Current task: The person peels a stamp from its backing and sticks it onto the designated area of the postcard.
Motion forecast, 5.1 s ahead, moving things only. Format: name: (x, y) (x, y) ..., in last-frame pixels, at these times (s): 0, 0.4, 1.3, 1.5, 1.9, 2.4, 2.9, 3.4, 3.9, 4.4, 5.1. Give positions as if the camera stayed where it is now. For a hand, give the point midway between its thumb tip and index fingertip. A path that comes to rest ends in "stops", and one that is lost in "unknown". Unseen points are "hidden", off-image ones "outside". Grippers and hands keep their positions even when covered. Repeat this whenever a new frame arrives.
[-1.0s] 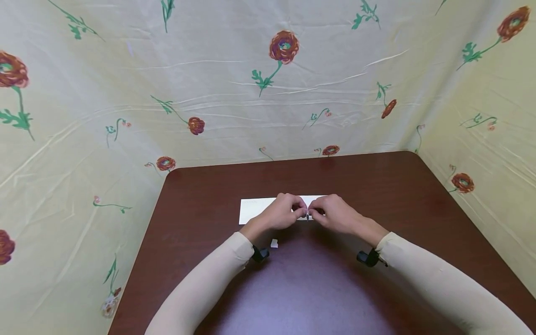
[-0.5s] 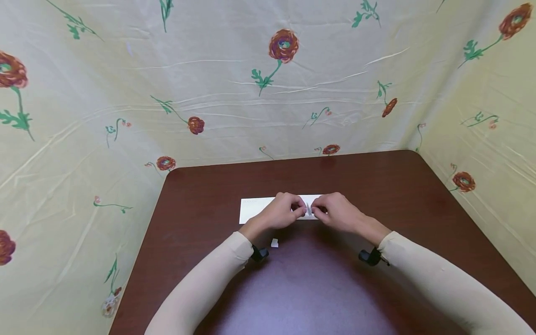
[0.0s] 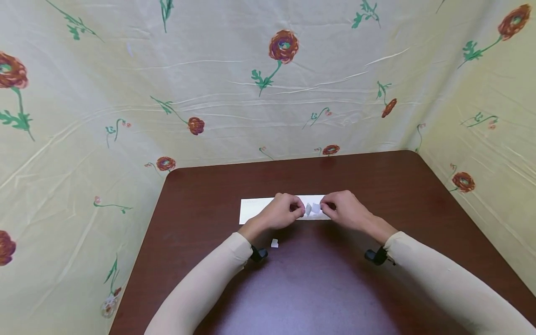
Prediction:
blue postage stamp: (308, 209) (307, 209) (307, 209) (307, 210) (307, 210) (309, 208) (309, 208) (308, 212) (312, 207) (313, 205) (321, 194)
small white stamp backing paper: (316, 208) (330, 204) (352, 208) stops
left hand: (295, 211) (295, 212) (295, 212) (295, 212) (295, 212) (297, 211) (298, 211) (298, 209) (297, 207) (300, 203) (308, 193)
right hand: (313, 206) (327, 202) (349, 208) (351, 208) (344, 204) (323, 204) (305, 211) (301, 211) (307, 205) (308, 202) (316, 192)

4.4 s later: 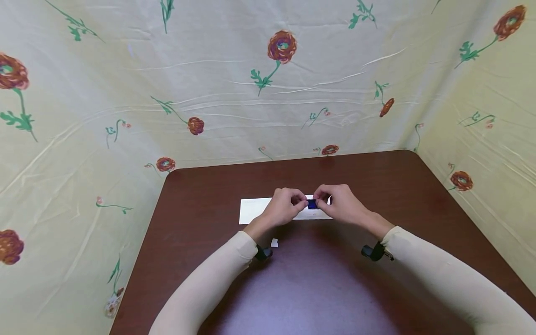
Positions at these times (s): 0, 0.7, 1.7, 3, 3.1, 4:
blue postage stamp: (312, 204) (320, 193) (328, 196) stops
left hand: (299, 203) (307, 192) (315, 196) stops
right hand: (307, 201) (315, 191) (323, 195) stops

